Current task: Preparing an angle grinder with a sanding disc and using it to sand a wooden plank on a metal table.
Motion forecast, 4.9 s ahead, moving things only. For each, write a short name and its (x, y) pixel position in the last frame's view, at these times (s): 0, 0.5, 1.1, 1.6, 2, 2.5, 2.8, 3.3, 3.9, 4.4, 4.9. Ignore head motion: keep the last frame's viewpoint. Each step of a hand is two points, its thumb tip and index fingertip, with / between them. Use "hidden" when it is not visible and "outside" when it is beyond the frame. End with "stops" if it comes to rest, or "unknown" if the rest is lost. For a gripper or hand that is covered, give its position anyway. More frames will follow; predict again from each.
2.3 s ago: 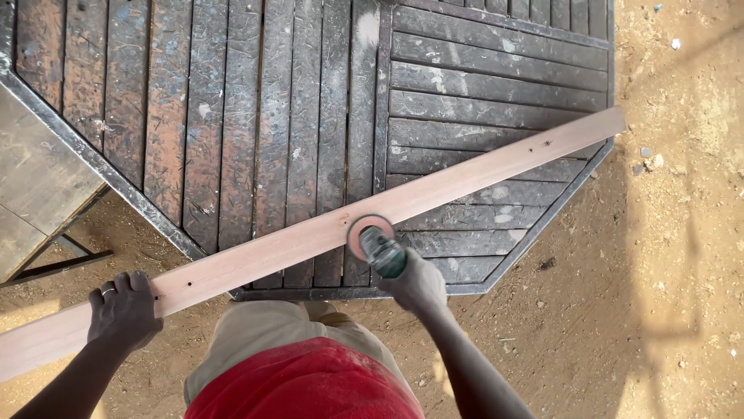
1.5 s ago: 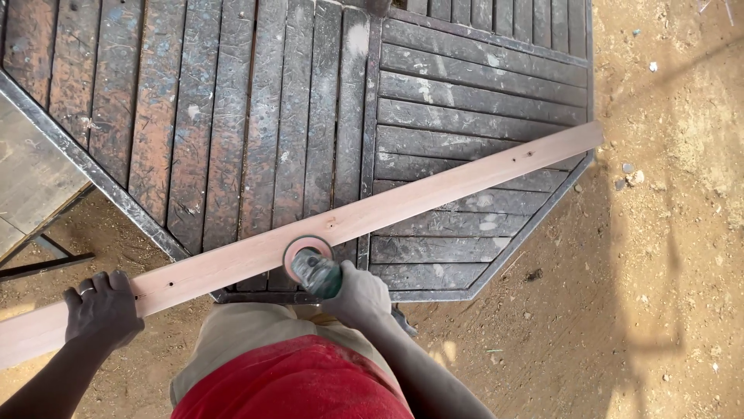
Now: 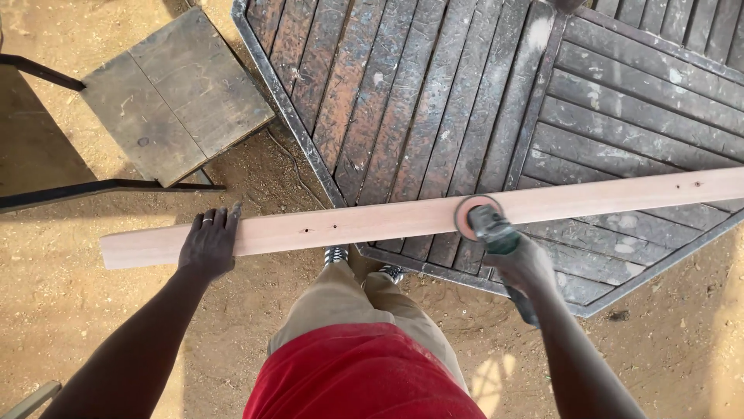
long pale wooden plank: (448, 215) (463, 211) (480, 207) (470, 206) (427, 220) (323, 233) (325, 235) (334, 230) (330, 233) (341, 231) (343, 231)
green angle grinder with sanding disc: (501, 242) (379, 240) (633, 238) (664, 231) (693, 266) (625, 269) (516, 254) (582, 254) (520, 245) (523, 230) (634, 216)
left hand: (230, 258)/(235, 210) (210, 267)/(204, 204) (386, 257)/(382, 187) (436, 231)/(446, 191) (393, 244)/(401, 208) (293, 255)/(299, 218) (294, 254)/(302, 217) (398, 243)/(404, 201) (388, 242)/(390, 214) (397, 241)/(397, 214) (401, 241)/(399, 216)
right hand: (479, 266)/(503, 252) (380, 263)/(389, 239) (609, 240)/(625, 243) (647, 234)/(652, 232) (661, 266)/(678, 274) (597, 271)/(616, 280) (499, 274)/(521, 262) (554, 264)/(579, 264) (502, 260)/(521, 251) (513, 251)/(528, 238) (611, 222)/(628, 224)

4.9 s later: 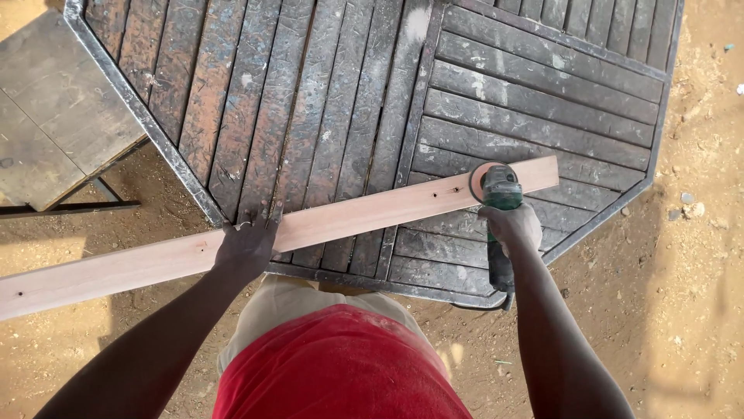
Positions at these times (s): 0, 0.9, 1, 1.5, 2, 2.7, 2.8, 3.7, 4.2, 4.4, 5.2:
long pale wooden plank: (202, 253) (200, 251) (203, 253) (207, 254) (227, 252) (237, 247) stops
green angle grinder with sanding disc: (502, 209) (476, 225) (423, 243) (540, 226) (547, 216) (573, 196) (596, 200) (555, 202) (594, 208) (579, 207) (585, 216)
left hand: (274, 255)/(273, 228) (274, 253)/(271, 226) (270, 254)/(271, 225) (272, 256)/(279, 204) (391, 224)/(380, 182) (401, 219)/(381, 178) (404, 219)/(384, 175) (399, 223)/(382, 178) stops
right hand: (480, 218)/(501, 218) (453, 240)/(475, 231) (405, 263)/(428, 246) (522, 236)/(537, 233) (527, 232)/(543, 226) (554, 209)/(570, 206) (579, 206)/(593, 207) (537, 219)/(555, 211) (575, 218)/(589, 218) (560, 221)/(579, 215) (563, 226)/(581, 223)

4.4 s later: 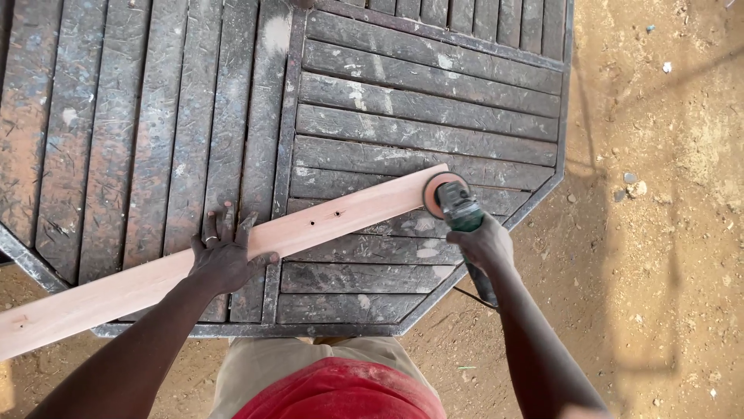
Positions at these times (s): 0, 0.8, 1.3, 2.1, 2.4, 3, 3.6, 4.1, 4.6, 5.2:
long pale wooden plank: (29, 326) (29, 328) (35, 325) (45, 322) (35, 327) (37, 324) (22, 334) (25, 326) (38, 323) (40, 322)
green angle grinder with sanding disc: (465, 220) (473, 229) (465, 226) (428, 249) (459, 222) (428, 223) (372, 263) (405, 242) (361, 255) (269, 292)
left hand: (273, 253)/(253, 206) (272, 254)/(252, 206) (273, 255)/(253, 209) (274, 254)/(253, 211) (274, 255)/(253, 210) (273, 254)/(252, 209) (276, 269)/(250, 208) (36, 357)/outside (30, 351)/(8, 319) (32, 354)/(8, 315)
right hand: (444, 238)/(469, 228) (449, 243)/(474, 235) (442, 242)/(456, 238) (405, 269)/(425, 260) (438, 225)/(449, 227) (406, 238)/(417, 237) (349, 288)/(373, 273) (380, 254)/(389, 252) (334, 264)/(345, 258) (244, 320)/(270, 301)

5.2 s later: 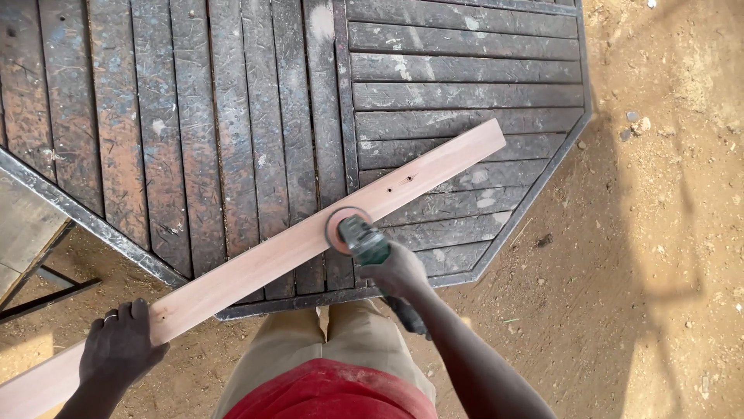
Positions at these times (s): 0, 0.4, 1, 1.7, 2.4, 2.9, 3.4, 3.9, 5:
long pale wooden plank: (165, 319) (161, 320) (168, 314) (278, 270) (272, 271) (273, 269) (271, 268) (275, 267) (315, 252)
green angle grinder with sanding disc: (373, 251) (436, 231) (483, 199) (504, 190) (472, 225) (384, 287) (434, 250) (480, 219) (391, 256)
left hand: (165, 347)/(140, 316) (162, 347)/(138, 317) (167, 340)/(150, 311) (280, 294)/(253, 265) (178, 351)/(156, 310) (172, 352)/(158, 315) (172, 349)/(159, 314) (171, 349)/(162, 319) (214, 336)/(202, 292)
right hand: (360, 277)/(372, 260) (419, 252)/(425, 245) (461, 205)/(473, 203) (482, 197)/(493, 196) (452, 240)/(456, 237) (373, 310)/(382, 290) (418, 273)/(424, 261) (457, 227)/(466, 219) (369, 280)/(381, 272)

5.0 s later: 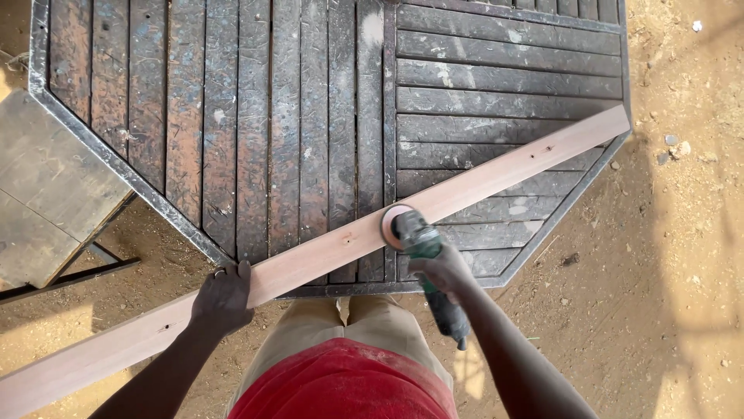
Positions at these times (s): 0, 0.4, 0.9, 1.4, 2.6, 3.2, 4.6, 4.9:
long pale wooden plank: (349, 243) (394, 228) (391, 231) (400, 224) (392, 228) (439, 209) (473, 188) (474, 186)
green angle grinder with sanding disc: (427, 249) (491, 235) (373, 287) (421, 245) (456, 262) (404, 295) (413, 273) (434, 268)
left hand: (251, 313)/(243, 272) (296, 292)/(292, 256) (206, 334)/(188, 293) (203, 335)/(191, 303) (204, 344)/(192, 312) (263, 319)/(248, 290) (210, 323)/(197, 292) (213, 326)/(197, 295)
right hand: (405, 271)/(416, 265) (472, 245)/(481, 245) (366, 316)/(379, 297) (404, 268)/(421, 257) (437, 281)/(450, 275) (396, 322)/(406, 302) (398, 299)/(408, 286) (418, 290)/(428, 280)

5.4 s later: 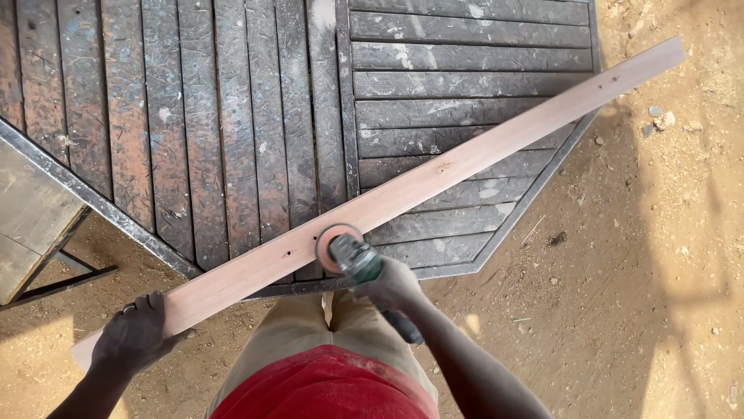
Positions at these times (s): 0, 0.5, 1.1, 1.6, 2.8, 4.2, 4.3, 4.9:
long pale wooden plank: (442, 172) (455, 168) (505, 138) (498, 142) (464, 169) (427, 168) stops
green angle grinder with sanding disc: (366, 268) (493, 189) (426, 222) (321, 276) (363, 289) (273, 298) (260, 296) (265, 309)
left hand: (195, 334)/(157, 310) (222, 325)/(185, 301) (276, 284)/(246, 250) (162, 273)/(188, 276) (181, 270)/(188, 277) (144, 247)/(198, 277) stops
right hand: (353, 298)/(367, 276) (472, 202)/(487, 202) (407, 241)/(419, 236) (303, 308)/(327, 281) (339, 306)/(363, 296) (238, 316)/(272, 310) (228, 319)/(264, 310) (229, 337)/(266, 319)

